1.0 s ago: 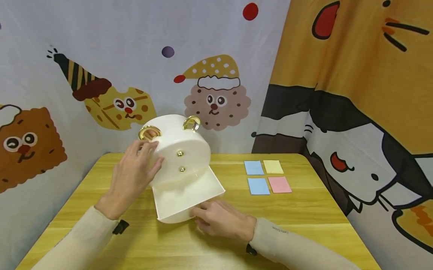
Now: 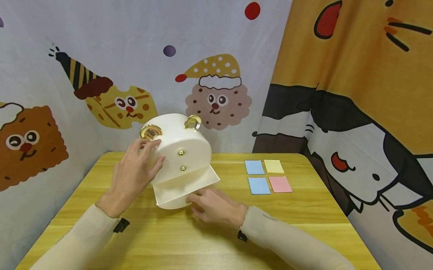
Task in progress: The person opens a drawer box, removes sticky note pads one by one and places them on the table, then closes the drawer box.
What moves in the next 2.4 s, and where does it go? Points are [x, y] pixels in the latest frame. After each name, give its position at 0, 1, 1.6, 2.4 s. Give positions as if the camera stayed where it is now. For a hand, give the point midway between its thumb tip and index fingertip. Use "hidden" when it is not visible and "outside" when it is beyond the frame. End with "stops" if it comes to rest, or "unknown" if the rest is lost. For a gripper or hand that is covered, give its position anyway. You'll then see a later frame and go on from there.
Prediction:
white plastic drawer: [187, 191] [183, 184] [179, 182] [179, 182]
right hand: [191, 208] [186, 196] [184, 191] [183, 189]

